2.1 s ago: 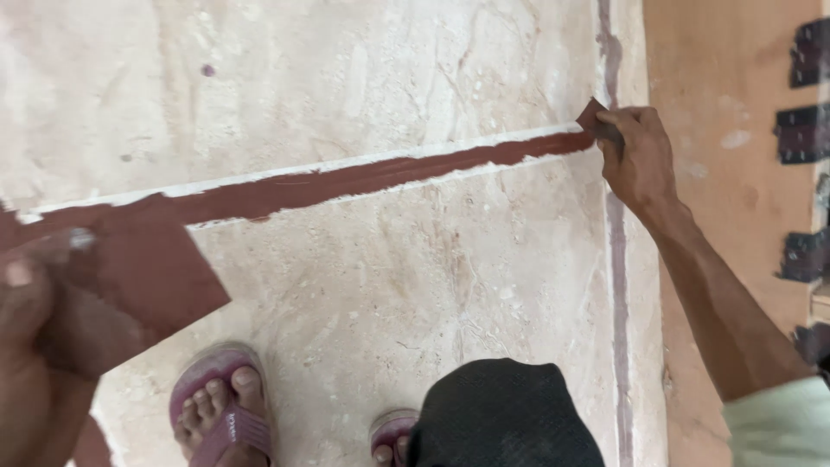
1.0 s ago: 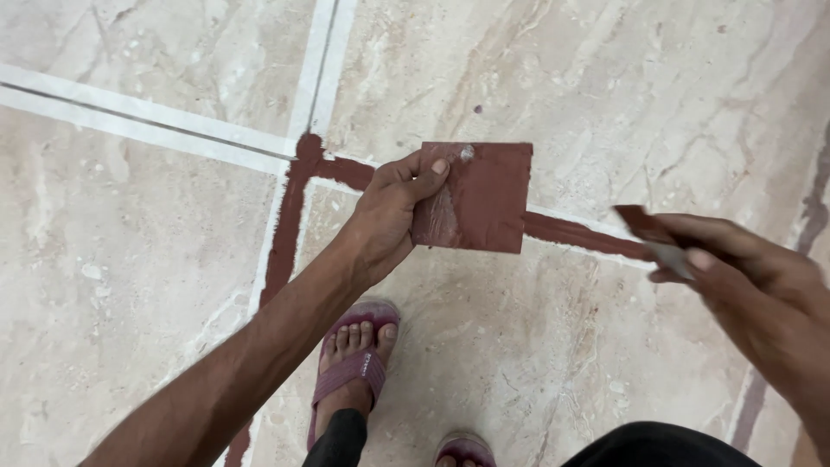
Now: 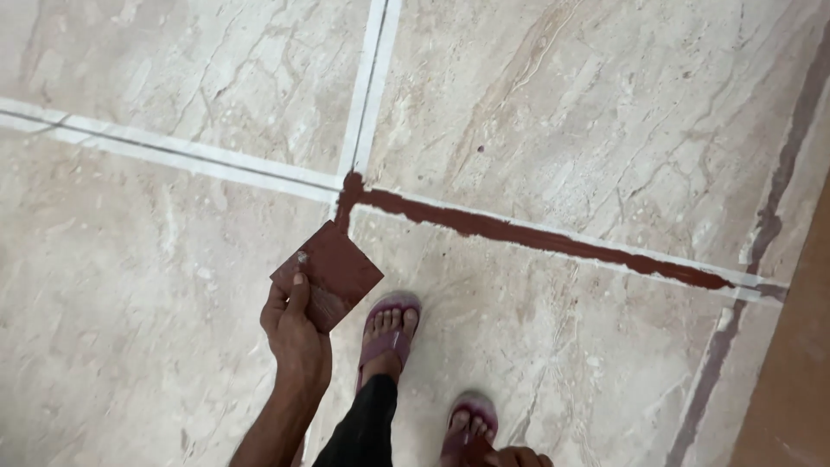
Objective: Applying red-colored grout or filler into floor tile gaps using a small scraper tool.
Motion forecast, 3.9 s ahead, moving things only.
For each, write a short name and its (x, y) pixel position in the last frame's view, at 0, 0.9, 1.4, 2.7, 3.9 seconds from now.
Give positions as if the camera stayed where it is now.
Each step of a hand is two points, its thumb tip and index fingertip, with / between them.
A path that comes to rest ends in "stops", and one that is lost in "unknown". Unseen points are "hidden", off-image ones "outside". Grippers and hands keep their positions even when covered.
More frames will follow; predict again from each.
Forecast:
wide grout-covered scraper plate: (328, 274) (117, 408) (28, 458) (332, 235) (240, 288)
small metal scraper: (568, 360) (195, 450) outside (372, 232) (324, 269)
left hand: (298, 274)/(310, 256) (45, 423)/(128, 371) outside/(47, 392) (295, 205)/(322, 208) (201, 278)/(234, 265)

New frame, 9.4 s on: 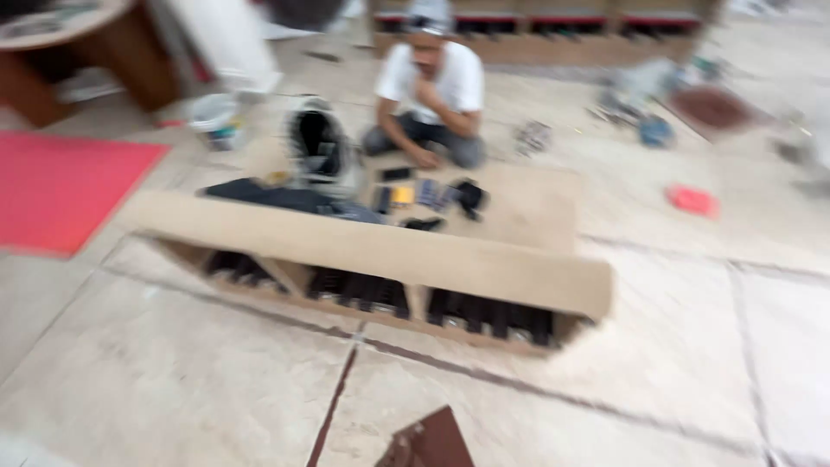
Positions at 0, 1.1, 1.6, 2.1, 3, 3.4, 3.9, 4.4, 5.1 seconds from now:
wide grout-covered scraper plate: hidden outside (806, 285) outside outside (740, 252) (663, 306) (659, 312) (725, 244)
small metal scraper: hidden hidden hidden outside outside outside (733, 234) (697, 248) (746, 236)

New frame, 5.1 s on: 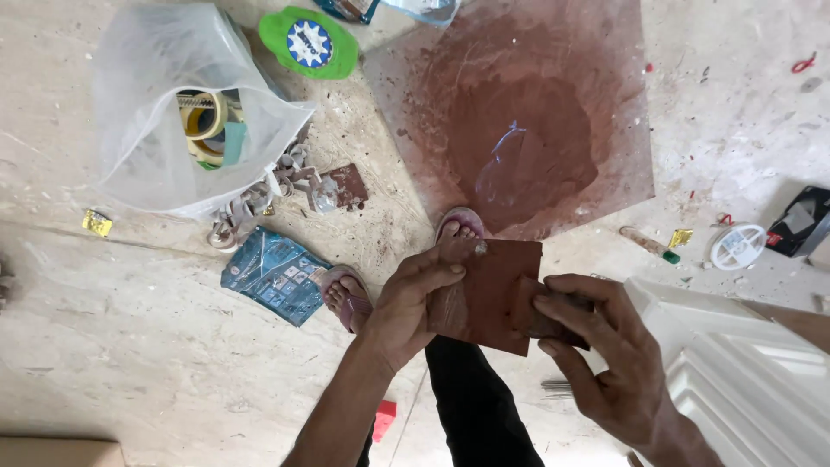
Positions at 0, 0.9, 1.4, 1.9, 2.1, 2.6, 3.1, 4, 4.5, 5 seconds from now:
wide grout-covered scraper plate: (484, 294) (367, 373) (329, 358) (341, 349) (328, 361) (322, 369) (319, 370) (346, 372) outside outside
small metal scraper: (550, 311) (461, 98) (411, 145) (427, 155) (409, 152) (396, 128) (424, 119) (412, 214) (342, 234) (243, 264)
left hand: (455, 269)/(476, 244) (337, 366)/(352, 344) (300, 357)/(316, 332) (313, 348)/(324, 323) (301, 355)/(317, 329) (296, 366)/(310, 342) (288, 368)/(304, 341) (314, 370)/(326, 344) unknown
right hand: (545, 341)/(544, 297) (460, 102)/(452, 98) (411, 144)/(412, 151) (425, 156)/(422, 152) (402, 156)/(401, 149) (393, 132)/(392, 131) (423, 118)/(427, 131) (409, 215)/(402, 210) unknown

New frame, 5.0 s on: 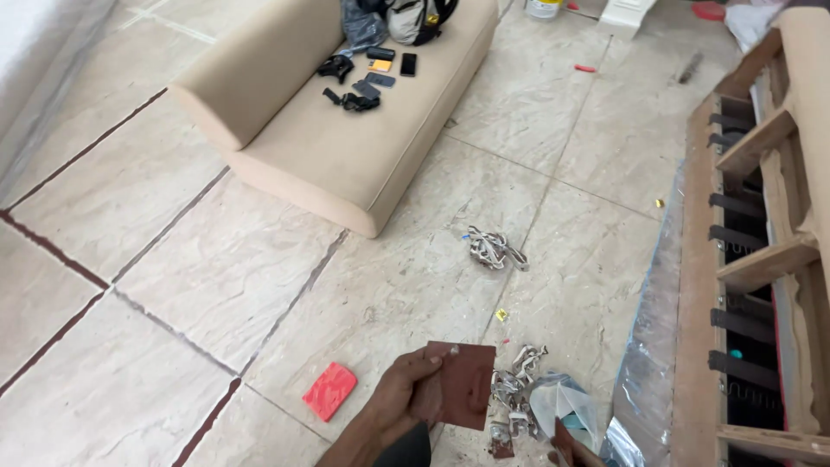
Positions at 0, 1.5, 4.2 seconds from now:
wide grout-covered scraper plate: (459, 383) (203, 120) hidden
small metal scraper: (564, 441) (193, 5) outside
left hand: (439, 361)/(461, 357) (168, 102)/(194, 107) unknown
right hand: (575, 459)/(570, 439) (217, 19)/outside outside

